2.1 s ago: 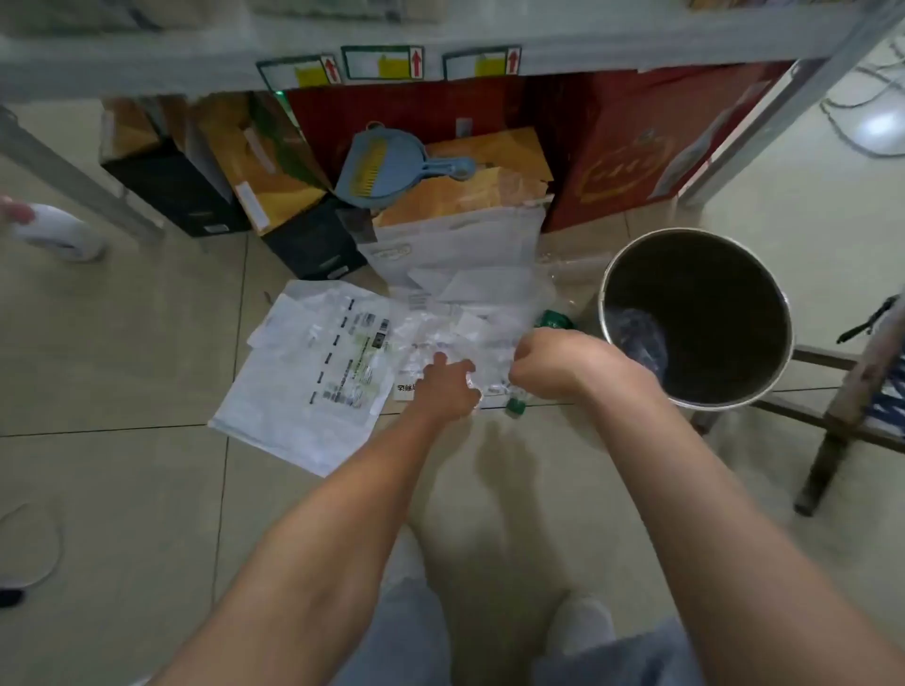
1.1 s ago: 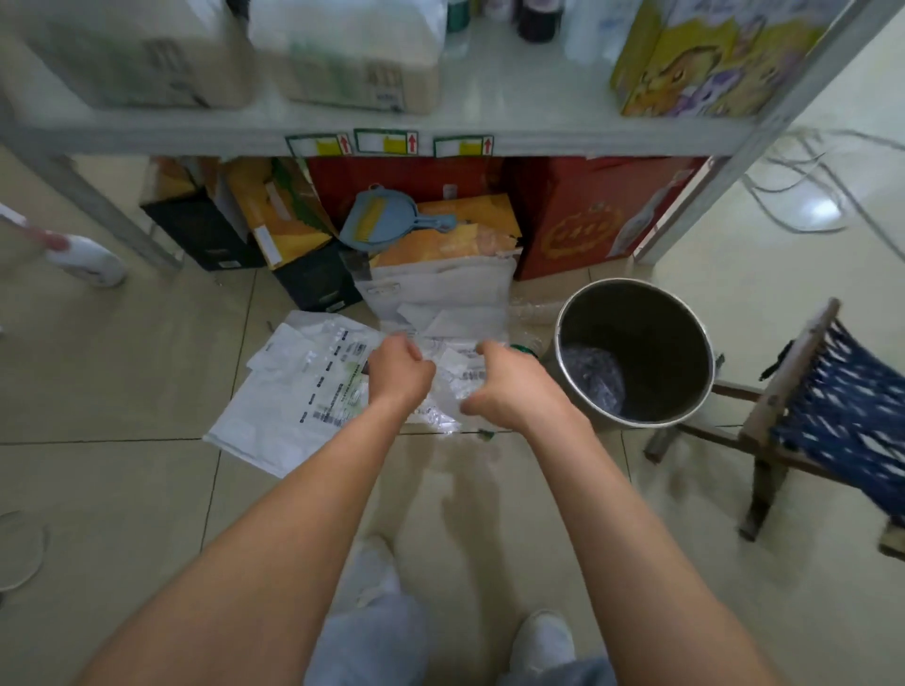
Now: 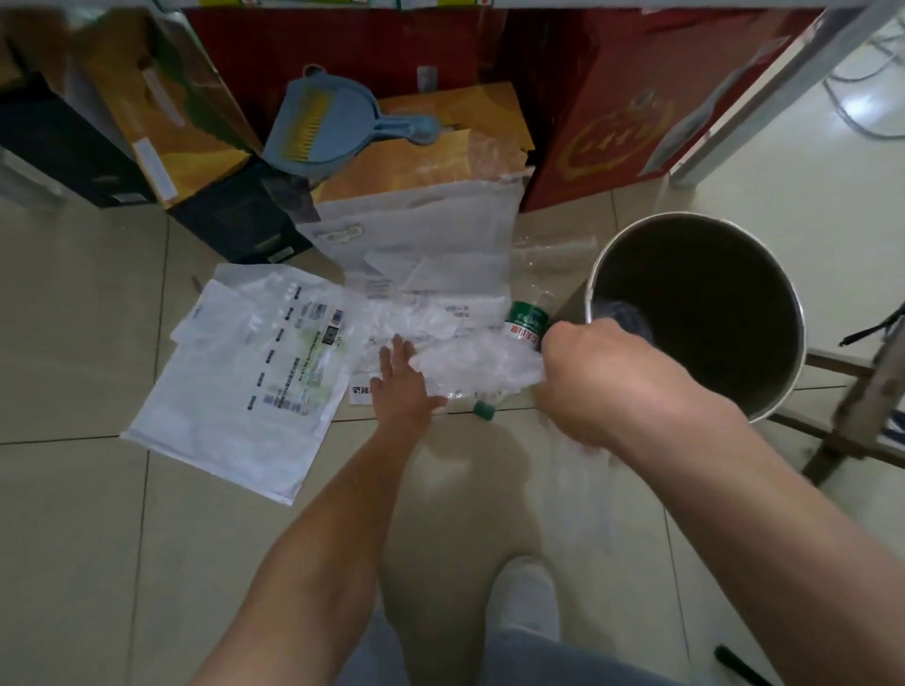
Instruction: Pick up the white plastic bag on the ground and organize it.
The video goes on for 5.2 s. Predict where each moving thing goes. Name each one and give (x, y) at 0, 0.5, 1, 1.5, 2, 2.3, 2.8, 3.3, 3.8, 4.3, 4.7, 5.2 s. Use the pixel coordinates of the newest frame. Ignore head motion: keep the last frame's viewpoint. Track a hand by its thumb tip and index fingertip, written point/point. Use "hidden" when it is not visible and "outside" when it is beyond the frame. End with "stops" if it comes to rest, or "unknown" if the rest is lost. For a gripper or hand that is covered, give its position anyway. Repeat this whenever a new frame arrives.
bunch of white and clear plastic bags: (488, 362) (456, 292) (489, 283) (490, 288) (468, 281) (468, 281) (463, 216) (500, 201) (502, 221) (474, 284) (445, 271) (443, 236)
left hand: (440, 392)/(408, 376) (388, 311)/(383, 321) (466, 355)/(491, 350) (414, 389)/(364, 352) (376, 361)/(375, 355) (338, 333)/(338, 323) (283, 314)/(293, 311) (487, 333)/(503, 288) (315, 348)/(318, 365) (343, 418)/(354, 401) (327, 376)/(334, 361) (428, 299)/(427, 270)
right hand: (560, 376)/(552, 355) (526, 329)/(531, 328) (487, 324)/(487, 335) (525, 340)/(529, 332) (512, 331)/(515, 334) (507, 330)/(512, 321) (519, 307)/(526, 237) (412, 224)/(457, 236) (544, 257)/(543, 200) (515, 284)/(506, 241) (471, 273)/(471, 248) (438, 275)/(449, 250)

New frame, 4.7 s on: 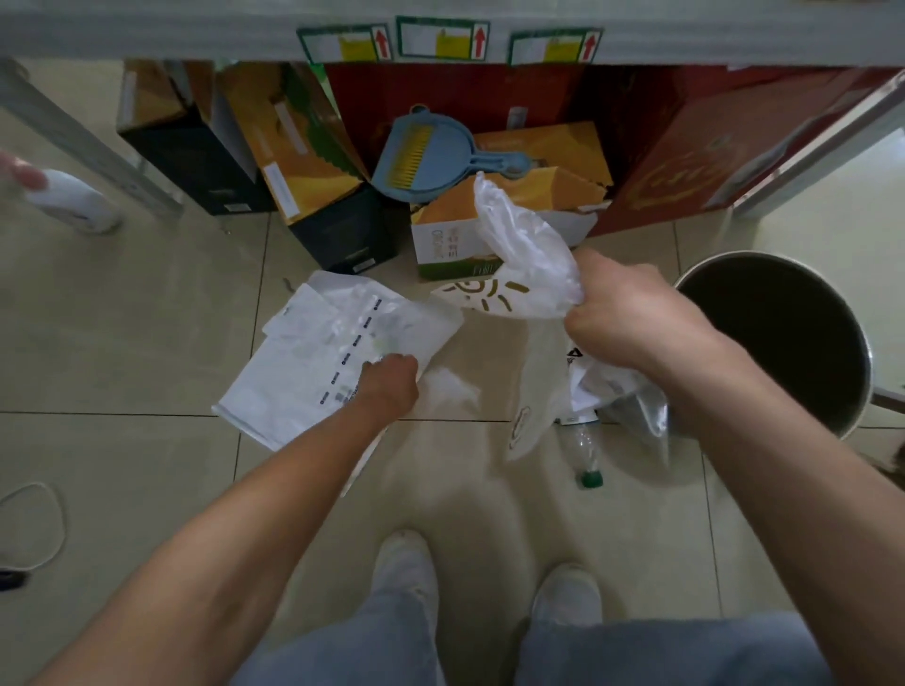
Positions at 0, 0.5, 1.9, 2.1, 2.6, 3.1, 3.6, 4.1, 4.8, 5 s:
bunch of white and clear plastic bags: (544, 297) (550, 269) (511, 306) (512, 315) (518, 309) (578, 288) (553, 326) (534, 322) (543, 282) (577, 279)
left hand: (405, 378)/(409, 365) (532, 321)/(528, 295) (356, 424)/(340, 399) (383, 420)/(344, 390) (410, 315)/(409, 337) (600, 362)/(588, 352) (387, 379)/(373, 367) (348, 365)/(343, 349) (533, 325)/(523, 304) (558, 356)/(560, 313)
right hand: (572, 302)/(567, 278) (552, 304)/(550, 279) (552, 306)/(542, 295) (548, 311)/(544, 302) (558, 320)/(550, 316) (546, 311)/(544, 326) (583, 332)/(582, 325) (574, 337)/(565, 333) (510, 295)/(511, 301) (540, 302)/(524, 319)

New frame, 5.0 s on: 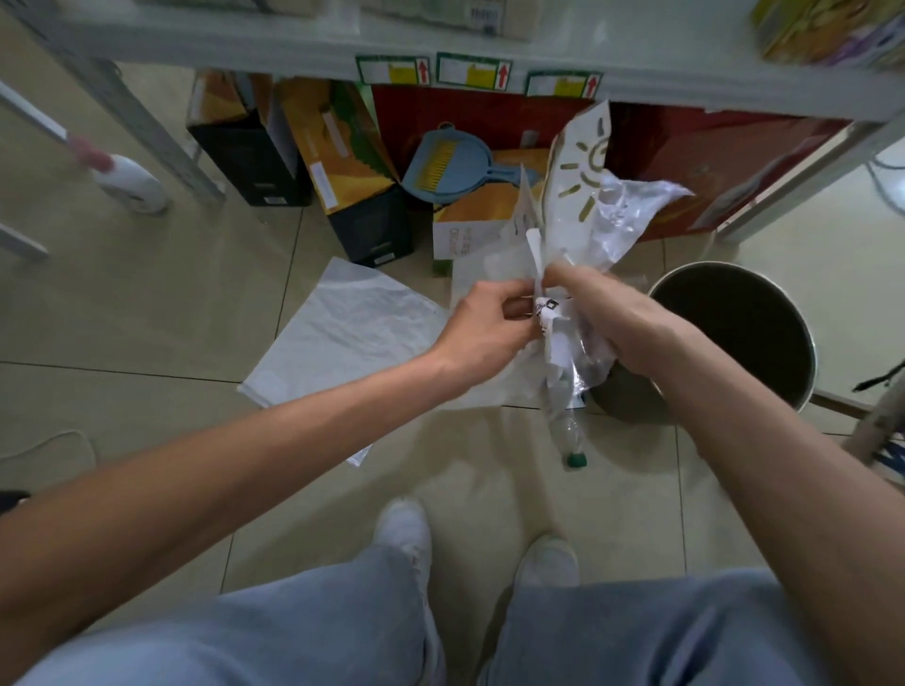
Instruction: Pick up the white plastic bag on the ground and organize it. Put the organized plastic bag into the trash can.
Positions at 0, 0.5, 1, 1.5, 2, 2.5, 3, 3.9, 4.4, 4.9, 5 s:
bunch of white and clear plastic bags: (568, 262) (520, 286) (517, 307) (513, 283) (659, 210) (884, 242) (856, 352) (708, 374) (711, 372) (695, 367) (692, 363)
large flat white plastic bag: (346, 339) (346, 339) (349, 340) (411, 341) (580, 290) hidden hidden hidden hidden hidden hidden
left hand: (550, 322)/(554, 291) (449, 328)/(453, 332) (364, 408)/(339, 368) (404, 328)/(408, 336) (622, 298)/(661, 318) (824, 251)/(795, 239) (725, 219)/(725, 228) (651, 210)/(654, 214) (650, 207)/(648, 210) (626, 215)/(626, 218) (633, 217)/(631, 219)
right hand: (538, 274)/(525, 293) (537, 299)/(529, 300) (536, 319)/(522, 312) (536, 303)/(526, 273) (600, 236)/(574, 255) (861, 285)/(839, 285) outside (737, 352)/(748, 346) (708, 332)/(782, 302) (724, 338)/(717, 327) (715, 336)/(720, 332)

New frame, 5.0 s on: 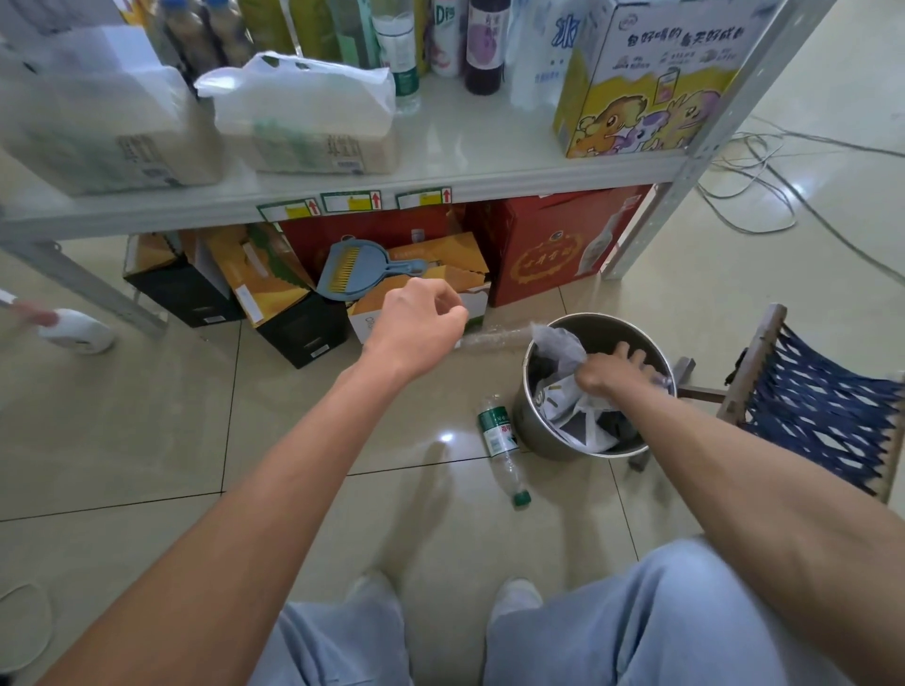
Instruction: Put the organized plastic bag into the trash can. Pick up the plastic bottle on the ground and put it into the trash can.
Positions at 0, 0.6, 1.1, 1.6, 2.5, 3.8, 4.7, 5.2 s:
bunch of white and clear plastic bags: (573, 392) (585, 409) stops
plastic bottle with green label and cap: (502, 448) (502, 448) (504, 443) (458, 432) (587, 341) (583, 291) (601, 360) (597, 388)
clear plastic bottle with white cap: (496, 339) (496, 339) (496, 339) (496, 339) (496, 339) (542, 267) (594, 395) (593, 419)
left hand: (457, 302)/(462, 301) (460, 348)/(467, 345) (501, 470)/(505, 456) (478, 448)/(475, 434) (479, 364)/(474, 369) (540, 296)/(518, 289) (649, 367)/(586, 347) (638, 444)/(610, 394)
right hand: (583, 366)/(594, 361) (581, 330)/(599, 318) (574, 344)/(572, 353) (564, 325)/(568, 340) (561, 302)/(597, 296) (571, 243)/(575, 272) (597, 322)/(581, 366) (605, 355)/(605, 374)

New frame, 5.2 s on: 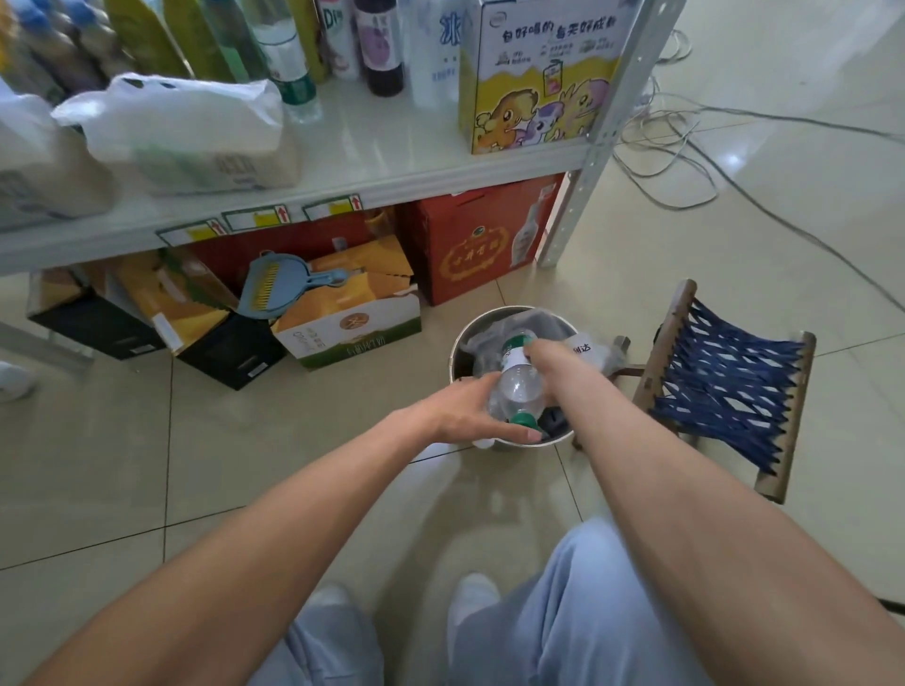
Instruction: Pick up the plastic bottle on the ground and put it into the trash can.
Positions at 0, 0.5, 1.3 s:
clear plastic bottle with white cap: (491, 417) (494, 395) (483, 408)
left hand: (539, 435)/(520, 387) (522, 403)/(497, 400) (307, 313)/(282, 290)
right hand: (522, 347)/(528, 365) (513, 364)/(527, 357) (410, 308)/(408, 307)

